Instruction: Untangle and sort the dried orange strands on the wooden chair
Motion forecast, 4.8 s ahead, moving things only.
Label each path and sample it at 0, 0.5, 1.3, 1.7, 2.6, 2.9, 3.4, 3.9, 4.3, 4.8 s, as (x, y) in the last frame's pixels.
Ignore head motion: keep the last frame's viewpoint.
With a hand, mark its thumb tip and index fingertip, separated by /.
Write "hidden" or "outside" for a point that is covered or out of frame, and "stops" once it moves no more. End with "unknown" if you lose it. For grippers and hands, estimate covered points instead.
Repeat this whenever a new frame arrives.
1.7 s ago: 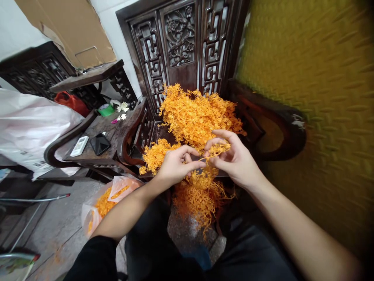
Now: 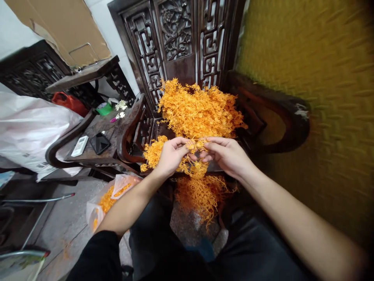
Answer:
orange branching strand: (196, 159) (191, 162) (198, 156) (193, 157) (196, 164) (190, 165) (201, 169) (195, 163) (178, 157) (182, 163)
left hand: (199, 144)/(193, 146) (198, 146)/(197, 148) (198, 142)/(191, 139) (198, 140)/(191, 138) (204, 143)/(194, 143) (183, 132)/(177, 134) (196, 137)/(190, 138) (206, 143)/(193, 136) (171, 128)/(167, 127) (167, 133)/(164, 135)
right hand: (202, 144)/(201, 143) (193, 146)/(195, 147) (206, 144)/(202, 136) (212, 141)/(212, 139) (198, 144)/(201, 146) (214, 135)/(211, 138) (196, 150)/(196, 155) (210, 139)/(204, 145) (212, 133)/(208, 132) (195, 141)/(199, 147)

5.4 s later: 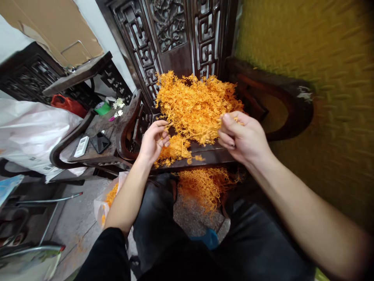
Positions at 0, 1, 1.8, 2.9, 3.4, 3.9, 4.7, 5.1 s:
orange branching strand: (175, 148) (206, 158) (182, 144) (191, 170) (191, 170) (156, 138) (182, 160) (170, 155)
left hand: (166, 128)/(167, 124) (205, 155)/(201, 157) (174, 127)/(171, 131) (178, 126)/(172, 134) (171, 123)/(167, 130) (140, 117)/(139, 127) (189, 131)/(182, 136) (172, 125)/(166, 133)
right hand: (221, 115)/(230, 124) (211, 124)/(216, 134) (194, 147)/(205, 161) (195, 147)/(191, 147) (195, 150)/(199, 158) (211, 146)/(216, 154) (200, 130)/(197, 133) (233, 109)/(232, 120)

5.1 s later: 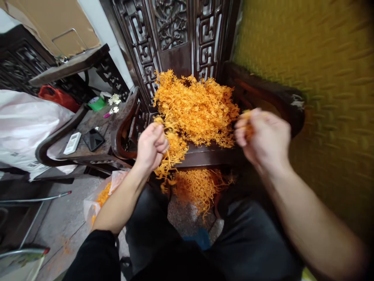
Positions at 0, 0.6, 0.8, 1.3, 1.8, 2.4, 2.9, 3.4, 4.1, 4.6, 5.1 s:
orange branching strand: (168, 155) (170, 160) (179, 162) (180, 157) (157, 142) (124, 157) (131, 157) (175, 163) (201, 167) (196, 165) (190, 163)
left hand: (172, 124)/(165, 132) (185, 137)/(177, 143) (193, 143)/(184, 147) (182, 130)/(177, 136) (127, 113)/(132, 127) (104, 134)/(108, 143) (110, 129)/(118, 132) (167, 123)/(166, 130) (200, 180)/(212, 162) (198, 156)/(193, 162) (197, 149)/(187, 156)
right hand: (233, 111)/(231, 122) (217, 116)/(220, 125) (196, 137)/(192, 131) (191, 139)/(185, 138) (195, 136)/(199, 145) (163, 128)/(167, 134) (168, 123)/(166, 121) (179, 150)/(186, 158) (208, 160)/(208, 155) (208, 146)/(206, 146) (203, 135)/(200, 141)

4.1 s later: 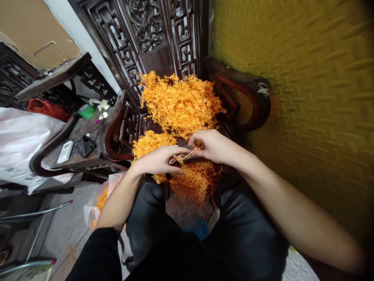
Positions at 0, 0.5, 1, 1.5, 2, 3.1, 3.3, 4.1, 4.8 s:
orange branching strand: (184, 160) (178, 159) (171, 158) (172, 156) (176, 154) (125, 146) (123, 147) (179, 156) (198, 156)
left hand: (182, 172)/(193, 154) (179, 150)/(176, 157) (175, 144)/(169, 152) (169, 137)/(167, 145) (178, 138)/(174, 147) (99, 128)/(107, 136) (101, 129)/(107, 137) (177, 143)/(174, 128) (177, 130)/(162, 140)
right hand: (191, 153)/(190, 149) (185, 140)/(184, 141) (178, 130)/(179, 136) (185, 121)/(176, 128) (175, 130)/(178, 140) (153, 138)/(147, 131) (154, 141)/(145, 128) (172, 141)/(171, 141) (183, 146)/(185, 140)

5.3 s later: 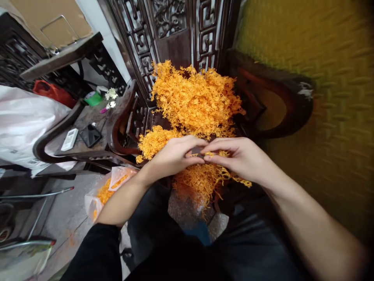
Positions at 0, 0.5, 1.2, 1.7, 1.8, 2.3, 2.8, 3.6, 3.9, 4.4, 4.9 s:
orange branching strand: (216, 166) (197, 155) (194, 157) (178, 158) (178, 160) (190, 172) (190, 171) (185, 167) (184, 166) (178, 177) (184, 173)
left hand: (207, 163)/(211, 146) (194, 153)/(191, 161) (193, 154)/(190, 160) (172, 149)/(175, 150) (175, 152)/(177, 153) (187, 172)/(185, 176) (180, 166)/(177, 174) (178, 167)/(181, 174) (181, 166)/(182, 172) (183, 174)/(179, 179) (180, 175)/(182, 181)
right hand: (204, 158)/(199, 156) (210, 141)/(211, 139) (215, 143)/(205, 149) (236, 136)/(225, 135) (234, 137)/(223, 133) (197, 168)/(196, 160) (231, 118)/(232, 124) (258, 101)/(254, 118) (211, 137)/(215, 153) (248, 102)/(247, 119) (195, 139)/(196, 154)

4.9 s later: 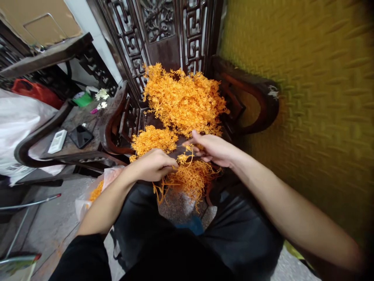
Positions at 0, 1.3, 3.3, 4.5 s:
orange branching strand: (177, 166) (169, 197) hidden hidden
left hand: (174, 168)/(176, 174) (181, 183)/(176, 188) (190, 175)/(197, 165) (191, 129)/(190, 121)
right hand: (186, 134)/(188, 148) (221, 113)/(223, 124) (196, 161)/(193, 153) (230, 23)/(230, 6)

